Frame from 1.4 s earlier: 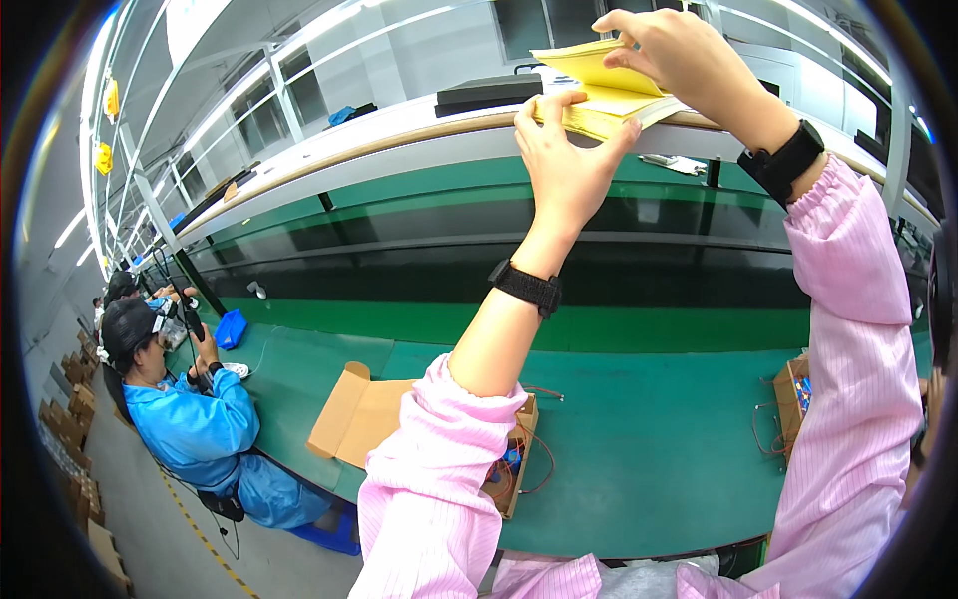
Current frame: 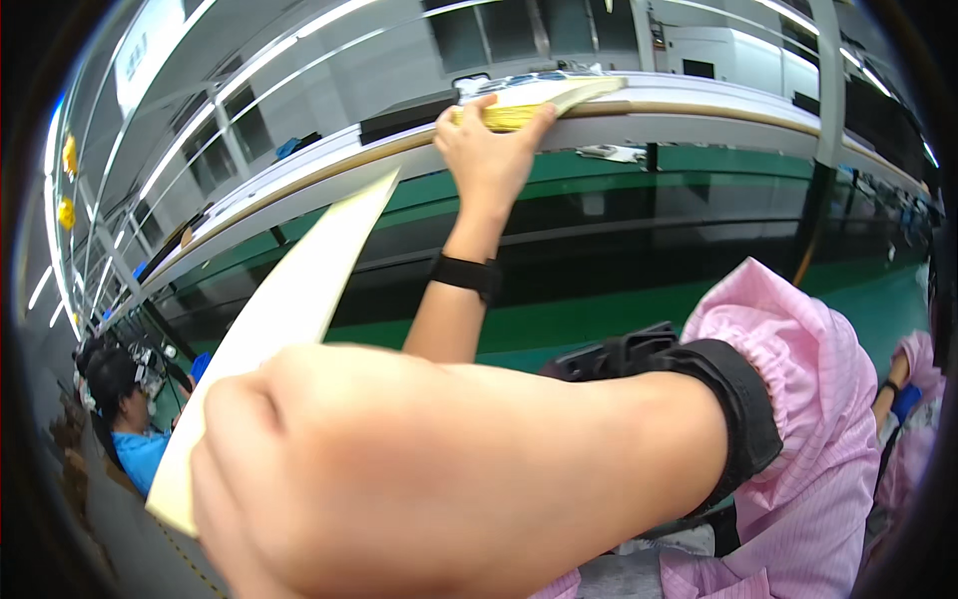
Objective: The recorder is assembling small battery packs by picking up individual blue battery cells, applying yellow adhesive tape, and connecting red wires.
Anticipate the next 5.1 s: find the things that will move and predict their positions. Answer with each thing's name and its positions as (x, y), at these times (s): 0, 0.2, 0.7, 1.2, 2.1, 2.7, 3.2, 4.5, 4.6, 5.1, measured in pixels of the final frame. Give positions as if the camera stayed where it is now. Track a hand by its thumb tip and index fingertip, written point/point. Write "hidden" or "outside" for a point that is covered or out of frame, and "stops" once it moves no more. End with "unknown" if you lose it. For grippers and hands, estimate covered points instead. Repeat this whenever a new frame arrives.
long yellow adhesive tape sheets: (284, 322) (53, 357) (636, 438) (638, 467) (633, 466) (600, 451) (639, 436) (666, 424) (666, 423) (662, 416)
left hand: (554, 114)/(485, 103) (549, 119)/(462, 107) (539, 447)/(523, 405) (506, 461)/(484, 434) (551, 478)/(529, 446) (541, 486)/(515, 462) (594, 460)/(577, 438) (602, 431)/(600, 437) (604, 429)/(601, 436) (606, 411)/(608, 420)
right hand: (339, 490)/(358, 472) (316, 366)/(343, 341) (793, 386)/(777, 375) (761, 452)/(756, 450) (747, 480)/(755, 477) (622, 475)/(616, 418) (644, 467)/(641, 397) (664, 457)/(676, 383) (664, 456)/(677, 383) (664, 450)/(680, 375)

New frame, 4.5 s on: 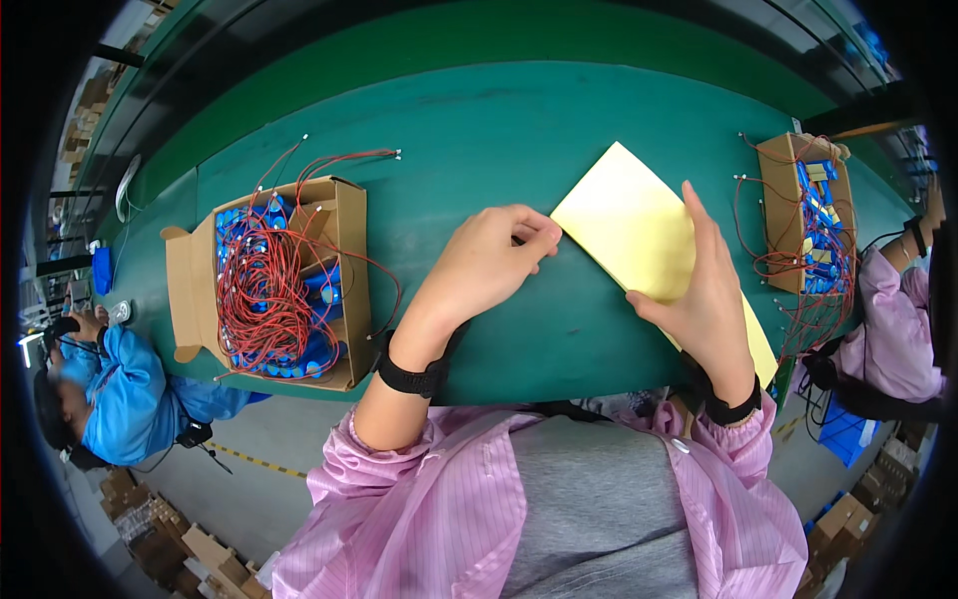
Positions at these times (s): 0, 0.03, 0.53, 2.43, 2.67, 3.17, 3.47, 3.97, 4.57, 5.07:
long yellow adhesive tape sheets: (659, 247) (659, 246) (660, 239) (682, 258) (678, 261) (664, 253) (635, 260) (650, 275) stops
small yellow tape piece: hidden hidden hidden (629, 248) (586, 257) (601, 249) (642, 293) (639, 254) stops
left hand: (554, 233)/(548, 233) (556, 231)/(550, 232) (563, 209)/(564, 218) (564, 214)/(570, 241) (573, 210)/(547, 218) (596, 223)/(586, 164) (532, 210)/(519, 153) (331, 326)/(328, 327) (333, 300)/(314, 278) (331, 292)/(321, 287)
right hand: (645, 294)/(690, 189) (646, 294)/(692, 188) (648, 291)/(704, 182) (647, 258)/(651, 245) (614, 256)/(618, 246) (608, 261)/(611, 253) (656, 294)/(659, 282) (659, 315)/(648, 265) (662, 311)/(655, 274) (659, 310)/(647, 275)

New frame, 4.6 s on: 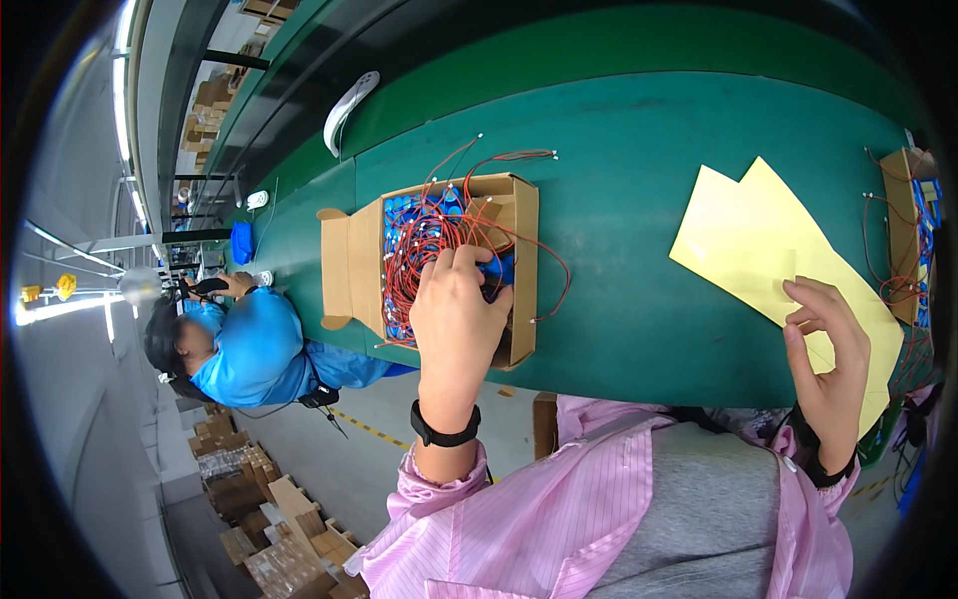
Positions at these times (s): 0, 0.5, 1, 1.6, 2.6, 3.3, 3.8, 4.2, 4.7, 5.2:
blue battery cell with red wires: (495, 270) (504, 271) (495, 281) (521, 312) (645, 321) (644, 308) (646, 309) (651, 304) (590, 294) (717, 363)
small yellow tape piece: (787, 270) (783, 269) (662, 198) (515, 198) (719, 314) (667, 308) (669, 302) (656, 304) (573, 291) (699, 359)
left hand: (501, 287)/(485, 265) (500, 280)/(491, 274) (468, 278)/(470, 276) (452, 308)/(455, 275) (630, 326)/(655, 270) (629, 308)/(649, 243) (633, 309)/(650, 239) (608, 291)/(658, 235) (553, 257)/(632, 254) (718, 377)/(726, 348)
right hand: (796, 327)/(793, 289) (794, 325)/(786, 289) (664, 342)/(674, 222) (538, 322)/(532, 209) (702, 411)/(739, 319) (675, 387)/(671, 323) (689, 366)/(668, 318) (683, 359)/(649, 316) (676, 397)/(663, 364) (793, 322)/(760, 344)

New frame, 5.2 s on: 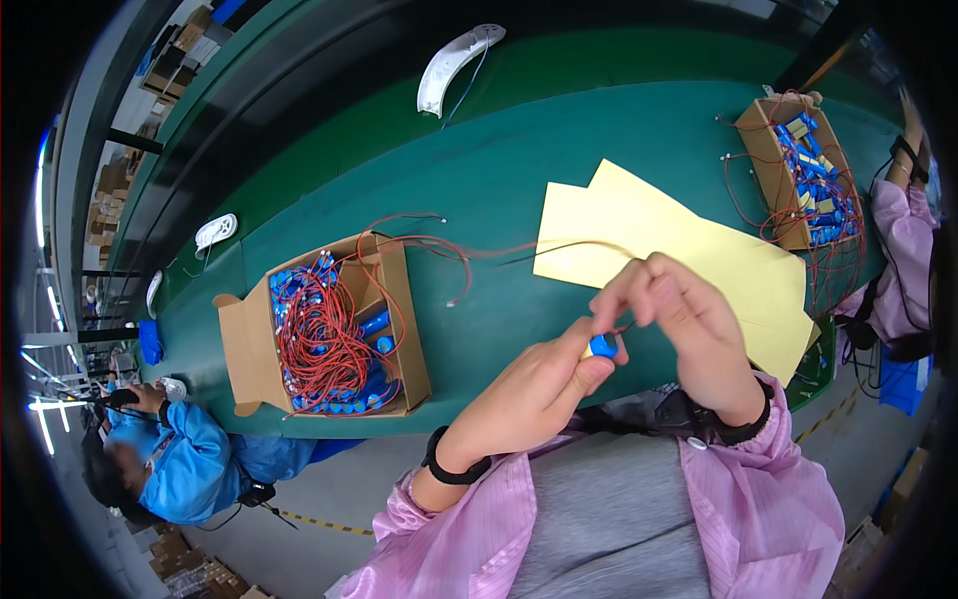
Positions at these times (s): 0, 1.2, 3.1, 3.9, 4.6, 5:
long yellow adhesive tape sheets: (689, 255) (689, 255) (689, 255) (689, 255) (676, 231) (682, 232)
blue battery cell with red wires: (385, 344) (385, 344) (385, 344) (453, 303) (513, 267) (526, 244)
left hand: (610, 361)/(613, 335) (622, 373)/(604, 350) (347, 382)/(350, 366) (449, 412)/(395, 345) (523, 265)/(510, 254) (538, 236)/(534, 234)
right hand: (657, 280)/(634, 313) (675, 335)/(689, 287) (758, 116)/(747, 84) (383, 413)/(390, 405) (562, 249)/(568, 232) (574, 221)/(581, 218)

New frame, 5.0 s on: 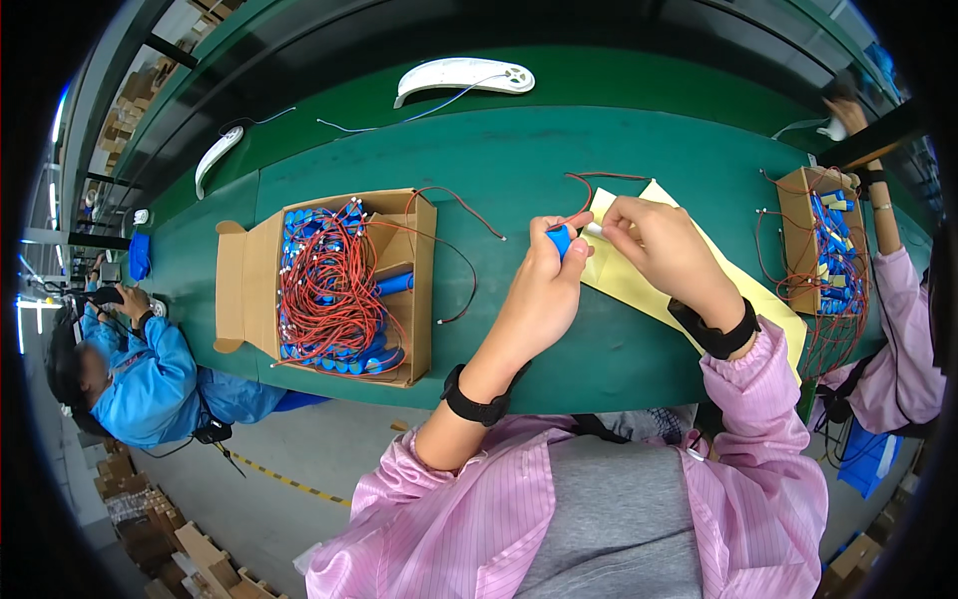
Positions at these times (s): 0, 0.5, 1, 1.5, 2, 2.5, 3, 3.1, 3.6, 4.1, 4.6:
long yellow adhesive tape sheets: (704, 270) (705, 295) stops
blue battery cell with red wires: (560, 241) (539, 268) (552, 312) (551, 310) (554, 311) (568, 328) (672, 379) (742, 383) (843, 220) hidden hidden
small yellow tape piece: (594, 229) (593, 267) (620, 357) (588, 339) (575, 325) (613, 360) (638, 384) (743, 387) (842, 220) hidden hidden
left hand: (579, 236)/(573, 233) (544, 235)/(552, 246) (543, 293)/(569, 259) (544, 315)/(557, 252) (552, 328)/(559, 252) (556, 312)/(583, 319) (649, 403)/(667, 349) (657, 412)/(676, 347) (611, 385)/(630, 348) (559, 364)/(573, 326) (586, 362)/(581, 319)
right hand: (614, 231)/(620, 230) (608, 266)/(608, 257) (642, 343)/(623, 324) (632, 360)/(586, 328) (608, 365)/(571, 321) (640, 350)/(632, 306) (728, 361)/(712, 360) (775, 363)/(757, 364) (865, 203)/(857, 210) (861, 203)/(858, 204) (602, 238)/(609, 222)

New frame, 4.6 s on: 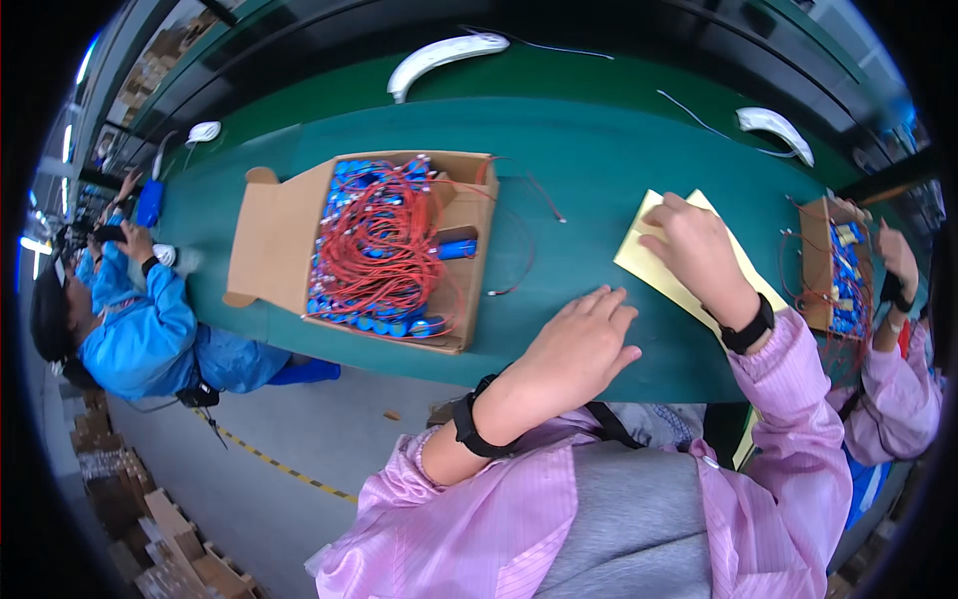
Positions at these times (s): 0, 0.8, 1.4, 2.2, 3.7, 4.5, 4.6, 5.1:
blue battery cell with red wires: (457, 249) hidden hidden (652, 298) (685, 328) (797, 345) (820, 333) (850, 235)
small yellow tape piece: hidden (697, 292) (704, 316) (694, 318) (668, 342) (782, 351) (807, 338) hidden
left hand: (632, 349)/(629, 309) (467, 259)/(467, 257) (468, 231)/(467, 226) (646, 265)/(652, 258) (675, 326)/(667, 296) (677, 361)/(690, 350) (670, 359)/(684, 349) (616, 361)/(632, 357)
right hand: (651, 239)/(658, 226) (703, 300)/(713, 285) (732, 366)/(731, 293) (697, 397)/(720, 323) (644, 356)/(663, 264) (818, 328)/(808, 342) (841, 313)/(830, 329) (867, 217)/(858, 226)

